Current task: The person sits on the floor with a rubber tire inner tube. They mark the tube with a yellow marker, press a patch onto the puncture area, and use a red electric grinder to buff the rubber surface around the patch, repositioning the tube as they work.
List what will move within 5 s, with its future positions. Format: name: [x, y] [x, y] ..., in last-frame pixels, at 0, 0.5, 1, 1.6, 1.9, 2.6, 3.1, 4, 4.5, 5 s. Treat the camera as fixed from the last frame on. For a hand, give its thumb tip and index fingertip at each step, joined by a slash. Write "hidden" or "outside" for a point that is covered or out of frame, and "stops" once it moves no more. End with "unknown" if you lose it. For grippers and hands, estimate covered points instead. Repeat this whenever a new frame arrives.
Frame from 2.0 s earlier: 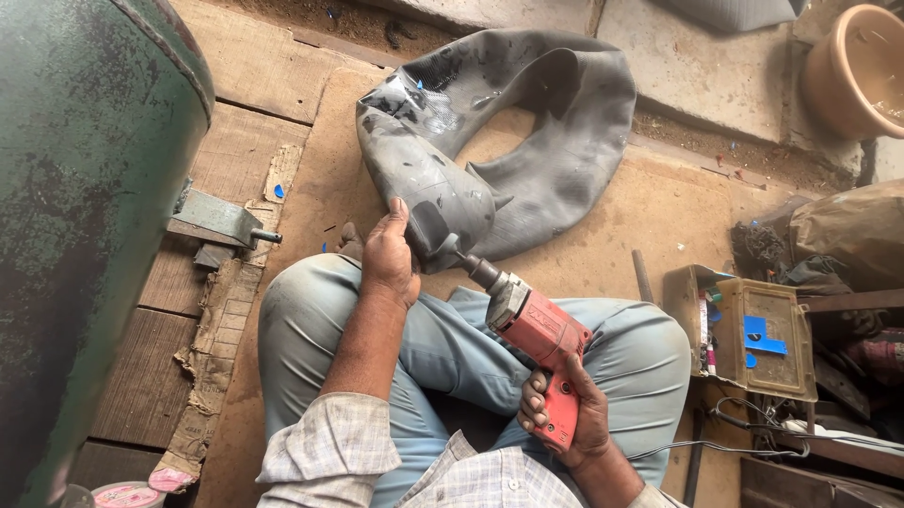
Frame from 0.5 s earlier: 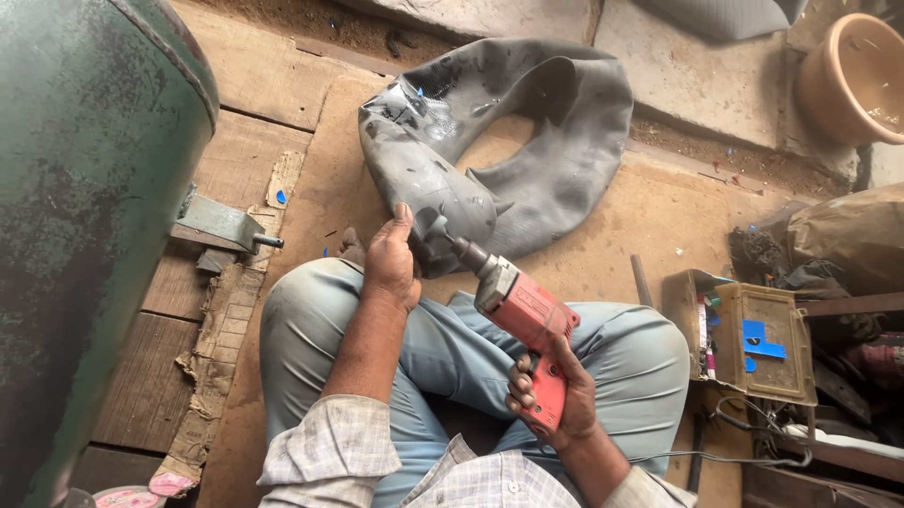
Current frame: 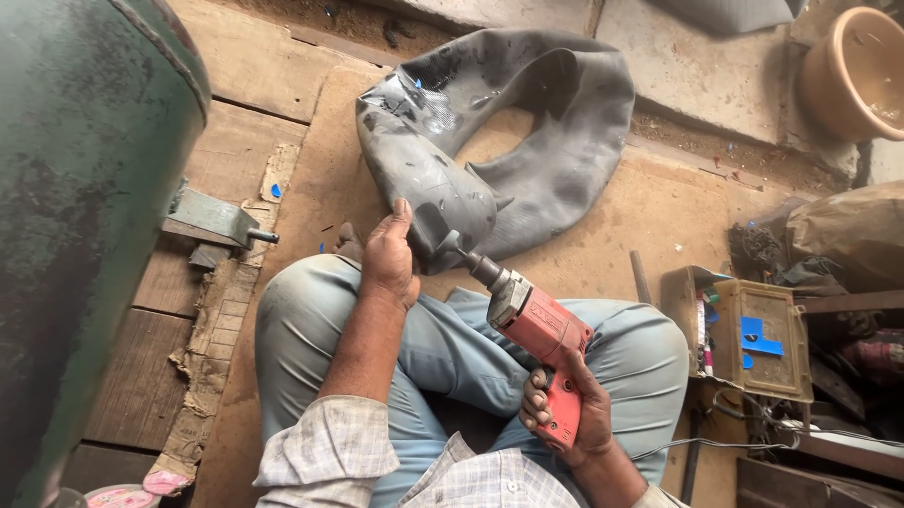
gray rubber inner tube: [487, 148] [494, 147] [497, 149] [508, 136] [516, 115] [501, 122] [510, 139] [489, 135] [460, 185] [484, 204]
red electric grinder: [540, 327] [538, 313] [530, 309] [626, 258] [624, 249] [624, 247] [623, 244] [690, 286] outside hidden
left hand: [402, 201]/[427, 201] [402, 200]/[427, 201] [405, 204]/[428, 204] [405, 195]/[425, 194] [395, 171]/[449, 169] [438, 164]/[446, 170] [438, 168]/[408, 183] [388, 158]/[414, 172] [360, 226]/[377, 232] [392, 241]/[399, 243]
right hand: [578, 351]/[541, 379] [575, 340]/[539, 369] [570, 337]/[535, 367] [661, 294]/[614, 308] [662, 278]/[620, 292] [661, 275]/[619, 288] [661, 270]/[617, 286] [703, 338]/[660, 323] outside outside

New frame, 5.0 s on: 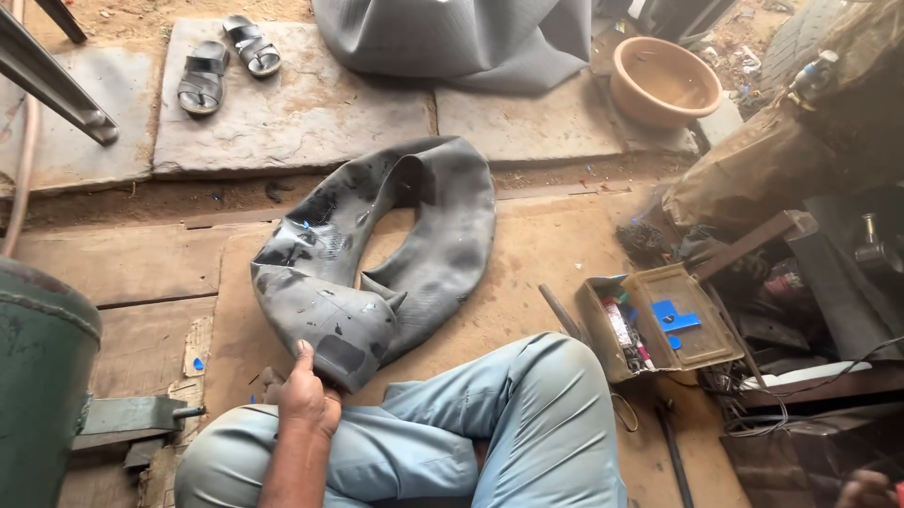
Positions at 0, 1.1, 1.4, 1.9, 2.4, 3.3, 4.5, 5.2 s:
gray rubber inner tube: [379, 268] [363, 221] [363, 238] [369, 239] stops
left hand: [298, 339]/[313, 335] [307, 309]/[333, 308] [311, 306]/[332, 307] [314, 309]/[332, 308] [314, 307]/[333, 307] [317, 305]/[334, 307] stops
right hand: [872, 464]/[844, 454] [355, 264]/[368, 265] [355, 271]/[368, 271] [354, 266]/[360, 272] [359, 267]/[364, 272] [360, 259]/[364, 268] stops

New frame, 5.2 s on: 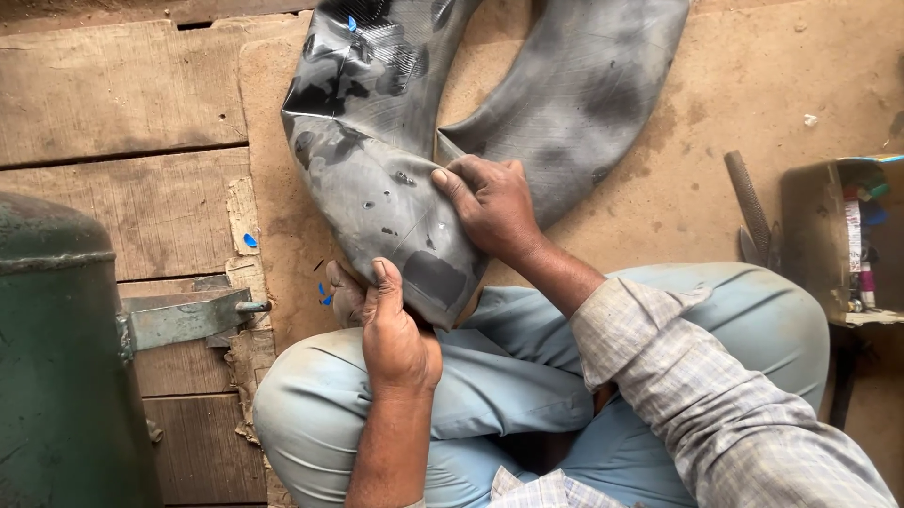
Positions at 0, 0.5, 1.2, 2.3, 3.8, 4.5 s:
gray rubber inner tube: [452, 141] [454, 147] [469, 142] [478, 141] [492, 135] [489, 140]
left hand: [375, 263]/[396, 243] [382, 262]/[401, 239] [452, 317]/[445, 273] [457, 310]/[462, 290] [469, 307]/[475, 285] [480, 309]/[482, 289]
right hand: [436, 178]/[441, 184] [437, 177]/[442, 183] [443, 173]/[450, 180] [450, 165]/[455, 174] [455, 163]/[461, 176] [458, 160]/[464, 171]

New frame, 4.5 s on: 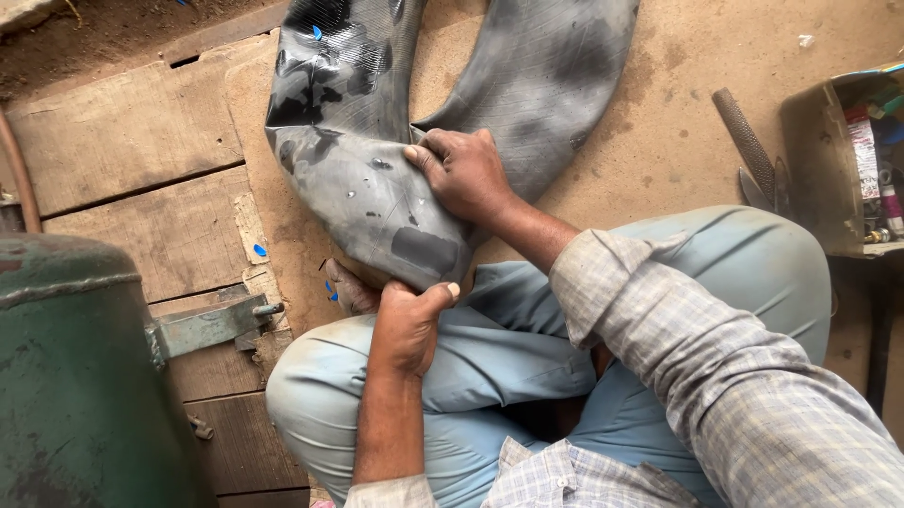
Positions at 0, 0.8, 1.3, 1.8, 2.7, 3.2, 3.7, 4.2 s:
gray rubber inner tube: [431, 127] [397, 156] [377, 134] [378, 154] [373, 147] [369, 162] [340, 190] [338, 211]
red electric grinder: hidden hidden outside outside outside outside outside [531, 373]
left hand: [453, 289]/[454, 271] [407, 319]/[388, 290] [355, 305]/[336, 301] [356, 323]/[340, 309] [356, 318]/[346, 305] [318, 301]/[337, 263] [292, 321]/[313, 285] [306, 326]/[323, 291]

